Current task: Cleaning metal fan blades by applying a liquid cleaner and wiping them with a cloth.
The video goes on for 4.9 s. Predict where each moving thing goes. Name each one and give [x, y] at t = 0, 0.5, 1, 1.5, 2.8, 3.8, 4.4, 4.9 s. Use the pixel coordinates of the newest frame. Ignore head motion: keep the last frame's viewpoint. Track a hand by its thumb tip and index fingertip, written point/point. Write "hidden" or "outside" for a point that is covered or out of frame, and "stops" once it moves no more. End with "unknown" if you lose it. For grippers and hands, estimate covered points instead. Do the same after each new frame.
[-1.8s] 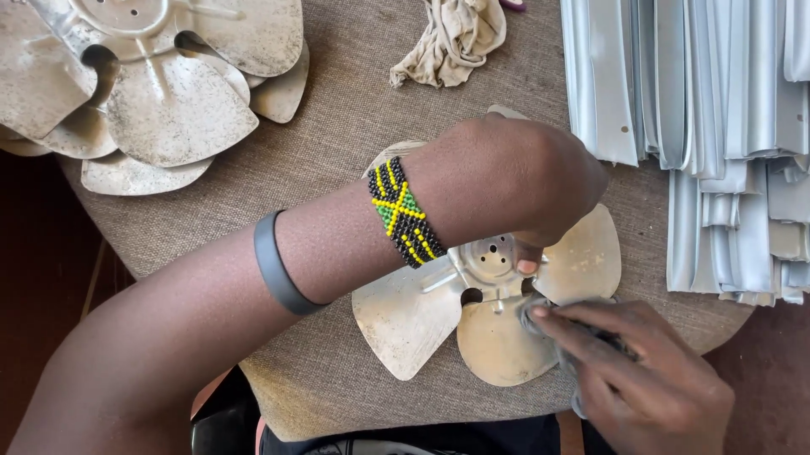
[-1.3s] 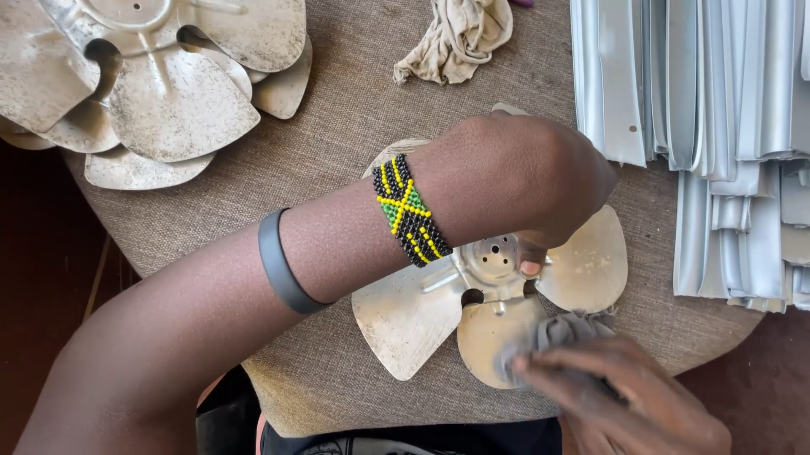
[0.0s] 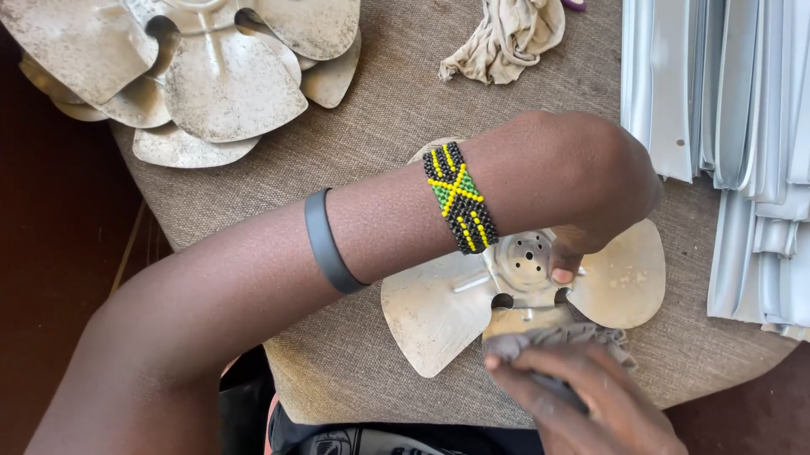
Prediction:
grey cloth: [559, 349] [558, 355] [611, 346] [629, 361] [574, 325] [556, 289] [580, 329] [572, 315]
left hand: [556, 284]/[597, 212] [551, 287]/[602, 208] [555, 282]/[596, 203] [557, 278]/[585, 214] [564, 265]/[605, 207] [495, 219]/[538, 166] [493, 211]/[527, 160] [515, 232]/[563, 127]
right hand: [550, 392]/[495, 362] [547, 389]/[490, 385] [595, 358]/[583, 333] [610, 379]/[597, 364] [581, 303]/[537, 284] [528, 257]/[514, 234] [553, 290]/[528, 254] [594, 256]/[543, 234]

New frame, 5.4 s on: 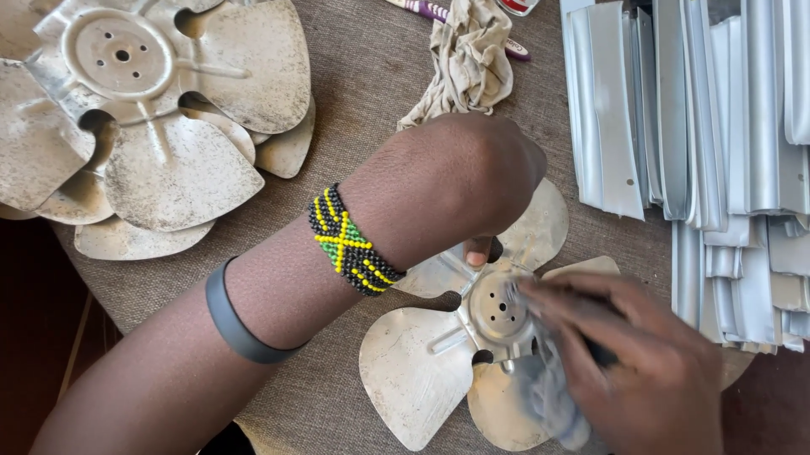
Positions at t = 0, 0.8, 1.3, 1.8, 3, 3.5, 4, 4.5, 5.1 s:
grey cloth: [552, 377] [536, 371] [538, 371] [545, 384] [522, 381] [543, 381] [549, 409] [572, 402] [579, 393]
left hand: [458, 252]/[491, 205] [460, 257]/[495, 189] [479, 270]/[480, 203] [473, 263]/[458, 219] [469, 266]/[473, 211] [471, 264]/[477, 206] [473, 268]/[474, 208] [467, 262]/[472, 211] [476, 268]/[468, 216]
right hand: [542, 321]/[538, 281] [511, 300]/[497, 262] [523, 299]/[497, 272] [499, 339]/[478, 321] [486, 320]/[478, 287] [536, 337]/[510, 309] [508, 370]/[481, 341] [544, 359]/[518, 324] [552, 328]/[527, 291]

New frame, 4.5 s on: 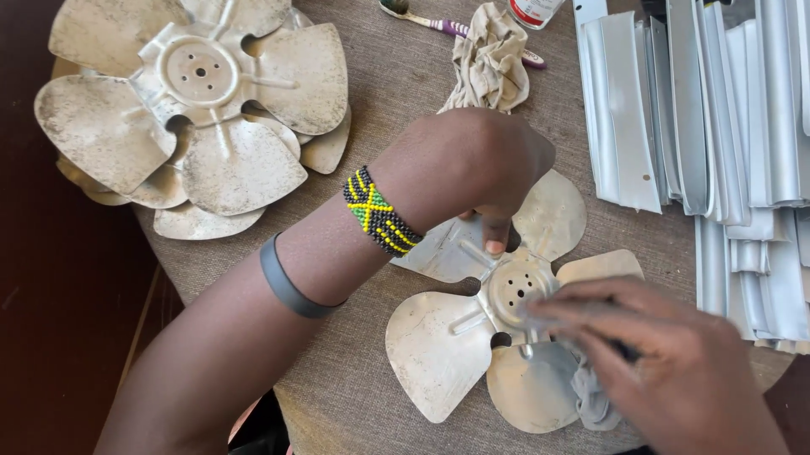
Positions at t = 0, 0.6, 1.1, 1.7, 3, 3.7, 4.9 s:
grey cloth: [587, 379] [595, 372] [592, 391] [573, 374] [604, 410] [577, 416] [586, 430]
left hand: [488, 252]/[493, 205] [497, 257]/[489, 209] [485, 255]/[499, 197] [490, 254]/[486, 215] [492, 261]/[488, 214] [486, 270]/[493, 212] [484, 255]/[502, 216]
right hand: [561, 340]/[535, 306] [568, 312]/[544, 275] [582, 369]/[546, 339] [591, 378]/[559, 354] [565, 454]/[533, 418] [526, 392]/[488, 398] [549, 433]/[501, 433]

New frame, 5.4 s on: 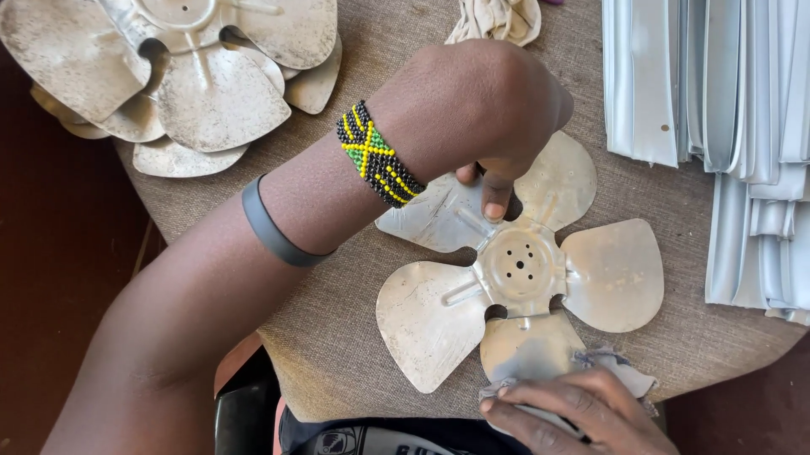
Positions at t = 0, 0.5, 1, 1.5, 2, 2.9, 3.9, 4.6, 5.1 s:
grey cloth: [576, 382] [545, 364] [544, 356] [549, 347] [565, 353] [579, 348] [622, 367] stops
left hand: [481, 220]/[497, 169] [498, 219]/[473, 182] [486, 217]/[475, 174] [493, 215]/[477, 180] [489, 222]/[493, 167] [481, 201]/[485, 178] [492, 210]/[495, 163] [494, 220]/[488, 162] [489, 220]/[482, 174]
right hand: [508, 428]/[483, 397] [495, 391]/[475, 381] [492, 390]/[472, 346] [507, 347]/[480, 340] [538, 360]/[481, 347] [582, 411]/[539, 357] [625, 403]/[586, 367] outside/[540, 397] outside/[537, 377]

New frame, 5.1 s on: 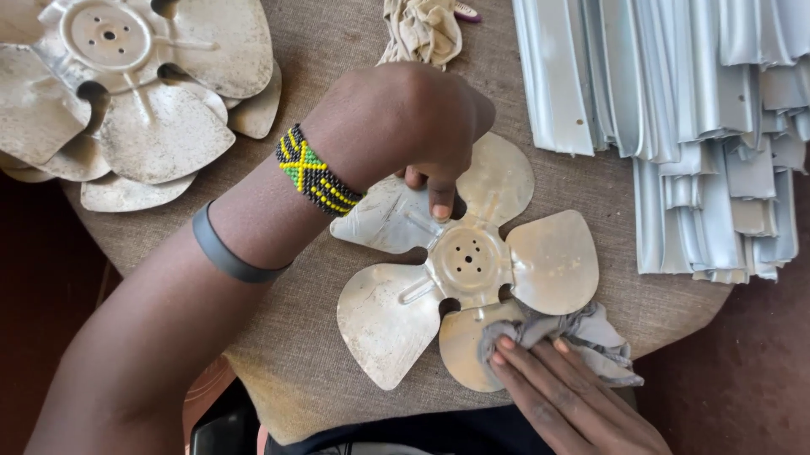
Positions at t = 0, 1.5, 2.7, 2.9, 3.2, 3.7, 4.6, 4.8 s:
grey cloth: [563, 341] [471, 350] [484, 343] [484, 351] [599, 375] [506, 364] [501, 374] [518, 372]
left hand: [434, 221]/[424, 180] [434, 221]/[438, 168] [435, 227]/[445, 175] [436, 220]/[432, 185] [436, 232]/[451, 171] [439, 235]/[454, 169] [435, 231]/[447, 182] [443, 236]/[449, 181]
right hand: outside/[491, 361] [430, 415]/[435, 368] [475, 392]/[461, 354] [487, 390]/[472, 356] outside/[640, 380] [525, 384]/[494, 330] [509, 377]/[476, 370] [510, 453]/[491, 362]

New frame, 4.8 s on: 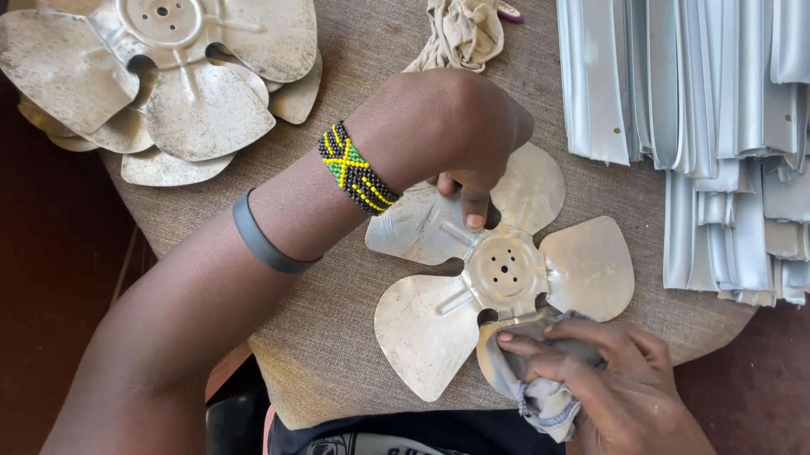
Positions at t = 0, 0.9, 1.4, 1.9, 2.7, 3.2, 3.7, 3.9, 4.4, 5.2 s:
grey cloth: [544, 374] [540, 371] [519, 375] [531, 385] [524, 391] [522, 384] [534, 379] [520, 379] [514, 379] [511, 378]
left hand: [473, 234]/[481, 180] [466, 229]/[479, 170] [474, 226]/[467, 180] [467, 235]/[472, 191] [469, 236]/[459, 188] [469, 236]/[469, 183] [466, 236]/[476, 178] [469, 238]/[463, 186] [468, 233]/[474, 182] [463, 222]/[463, 188]
right hand: [536, 453]/[515, 363] [537, 403]/[525, 369] [535, 371]/[492, 375] [524, 451]/[501, 398] [511, 398]/[508, 398] [521, 359]/[519, 349] [564, 416]/[568, 396] [548, 394]/[515, 346] [523, 381]/[494, 343] [515, 390]/[488, 341]

